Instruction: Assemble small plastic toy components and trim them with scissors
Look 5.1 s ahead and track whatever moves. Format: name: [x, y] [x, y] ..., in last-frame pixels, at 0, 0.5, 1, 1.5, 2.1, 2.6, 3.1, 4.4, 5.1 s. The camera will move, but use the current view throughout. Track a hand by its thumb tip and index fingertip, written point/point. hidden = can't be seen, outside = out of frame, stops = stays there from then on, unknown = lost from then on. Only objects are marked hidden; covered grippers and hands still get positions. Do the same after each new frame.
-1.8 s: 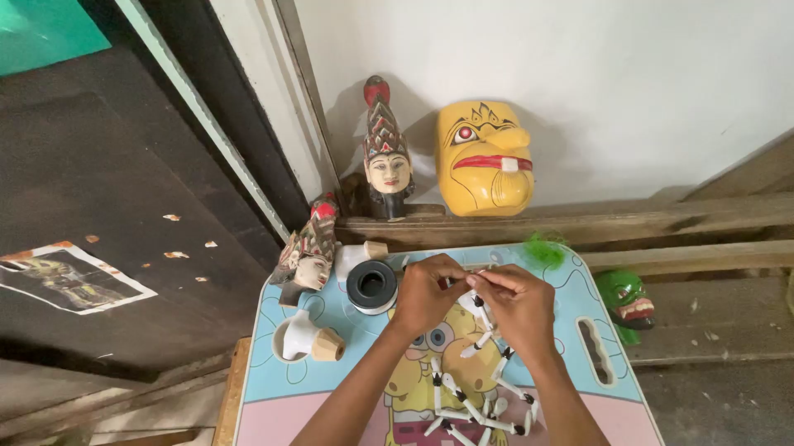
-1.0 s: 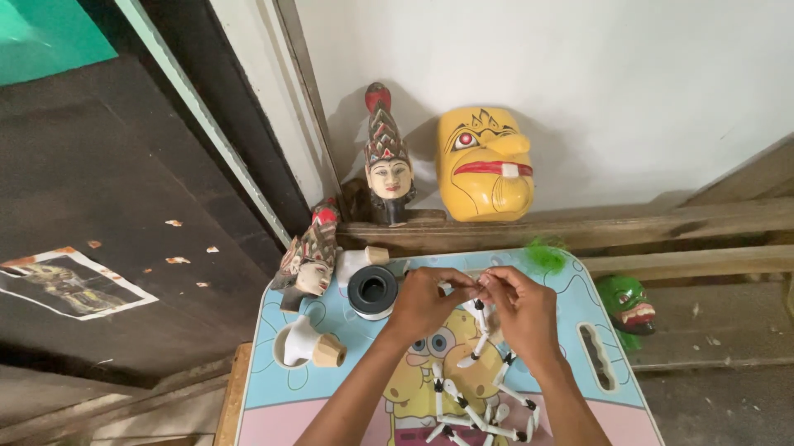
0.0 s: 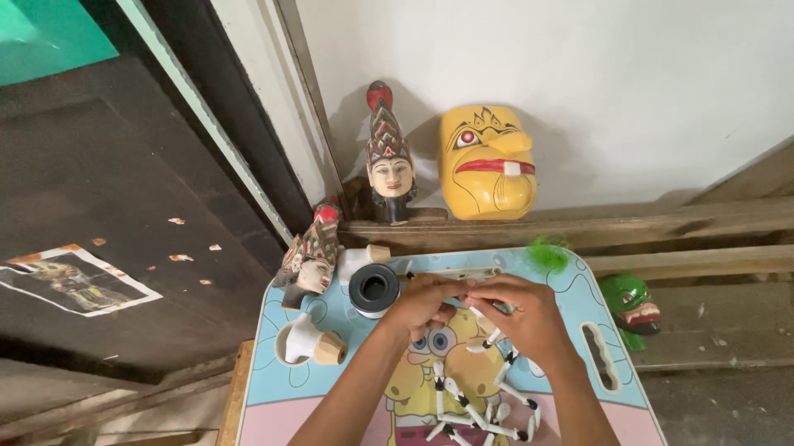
white puppet torso with jointed arms: [478, 312] [478, 285] [477, 295] [481, 308] stops
left hand: [471, 284]/[468, 300] [466, 285]/[466, 298] [470, 284]/[463, 286] [471, 288]/[468, 285] [465, 274]/[472, 296] [464, 283]/[470, 295] [471, 285]/[466, 290] [470, 281]/[470, 284] [472, 281]/[473, 283]
right hand: [471, 297]/[464, 295] [477, 293]/[469, 293] [482, 284]/[472, 285] [481, 280]/[472, 278] [488, 277]/[479, 277] [473, 291]/[462, 292] [482, 289]/[479, 284] [483, 280]/[479, 274] [487, 280]/[476, 272]

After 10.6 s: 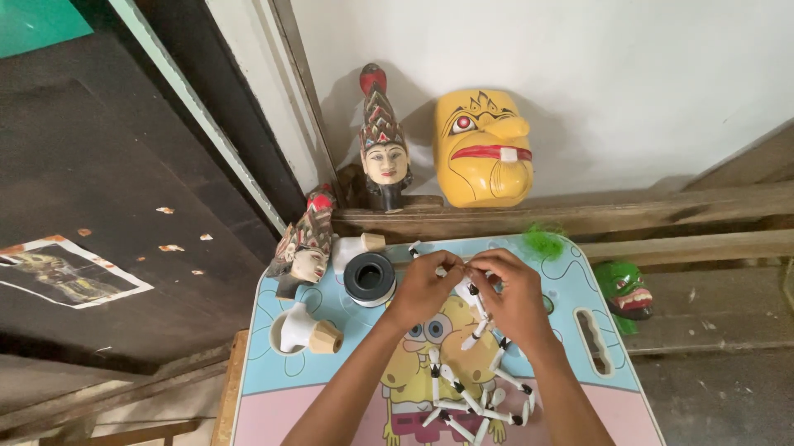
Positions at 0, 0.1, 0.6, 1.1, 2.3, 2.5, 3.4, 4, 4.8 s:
left hand: [459, 267]/[464, 269] [459, 266]/[465, 269] [461, 266]/[466, 269] [460, 269]/[467, 270] [461, 272]/[463, 273] [460, 273]/[462, 273] [466, 270]/[470, 266] [471, 268]/[474, 263] [479, 271]/[478, 266]
right hand: [473, 272]/[465, 271] [475, 272]/[468, 268] [472, 274]/[466, 269] [470, 275]/[469, 275] [475, 280]/[473, 274] [476, 281]/[474, 272] [484, 270]/[482, 260] [486, 263]/[481, 262] [491, 257]/[483, 261]

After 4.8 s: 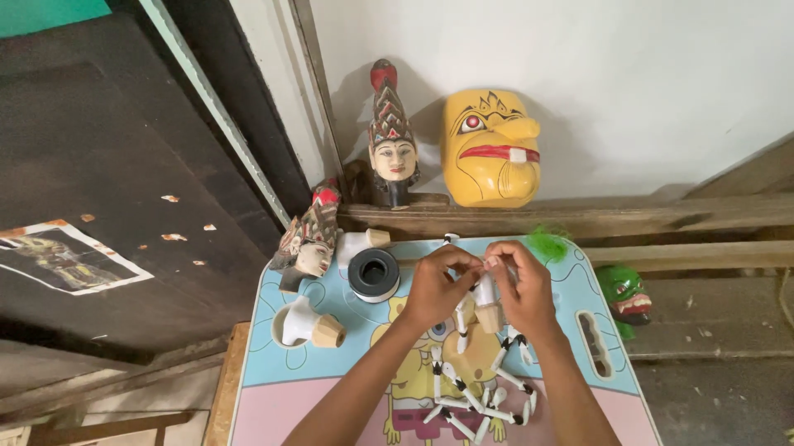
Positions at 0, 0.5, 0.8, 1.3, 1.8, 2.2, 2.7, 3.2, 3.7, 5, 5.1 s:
white puppet torso with jointed arms: [485, 297] [483, 295] [486, 292] [487, 293] [487, 294] [488, 295] [487, 296] [486, 295] [481, 295] [460, 302] [459, 302]
right hand: [496, 256]/[488, 259] [503, 256]/[498, 257] [508, 251]/[505, 252] [508, 252]/[504, 255] [506, 256]/[503, 256] [507, 255]/[503, 256] [508, 254]/[503, 257] [505, 254]/[502, 258] [502, 256]/[499, 259] [500, 260]/[497, 256] [516, 261]/[516, 251]

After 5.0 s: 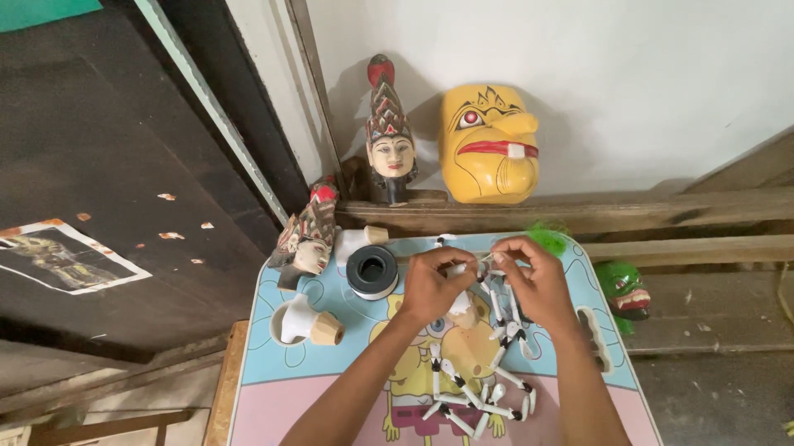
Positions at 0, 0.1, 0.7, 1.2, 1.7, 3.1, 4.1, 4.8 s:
black-handled scissors: [522, 305] [522, 305] [528, 292] [537, 300] [537, 330] [505, 301] [505, 306] [495, 303]
right hand: [500, 257]/[497, 253] [516, 257]/[516, 248] [528, 310]/[532, 287] [543, 320]/[536, 295] [552, 343]/[517, 305] [520, 322]/[501, 244] [514, 328]/[489, 266] [494, 326]/[477, 264]

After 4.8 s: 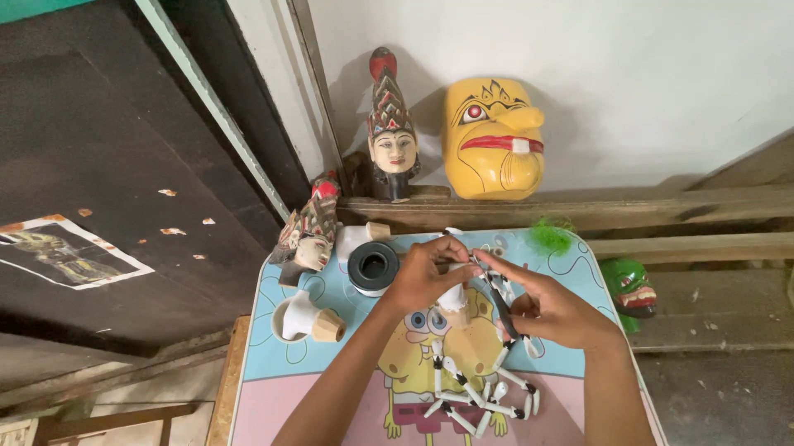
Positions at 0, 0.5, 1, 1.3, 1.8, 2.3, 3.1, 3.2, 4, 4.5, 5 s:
black-handled scissors: [499, 301] [500, 300] [498, 303] [498, 304] [498, 299] [495, 297] [497, 292] [496, 291] [494, 290] [494, 294] [504, 280]
right hand: [497, 325]/[481, 262] [498, 324]/[483, 257] [497, 332]/[481, 262] [495, 331]/[483, 264] [502, 324]/[489, 269] [496, 323]/[482, 270] [493, 314]/[481, 269] [495, 314]/[482, 270] [490, 312]/[479, 278] [489, 315]/[479, 278] [492, 292]/[487, 257]

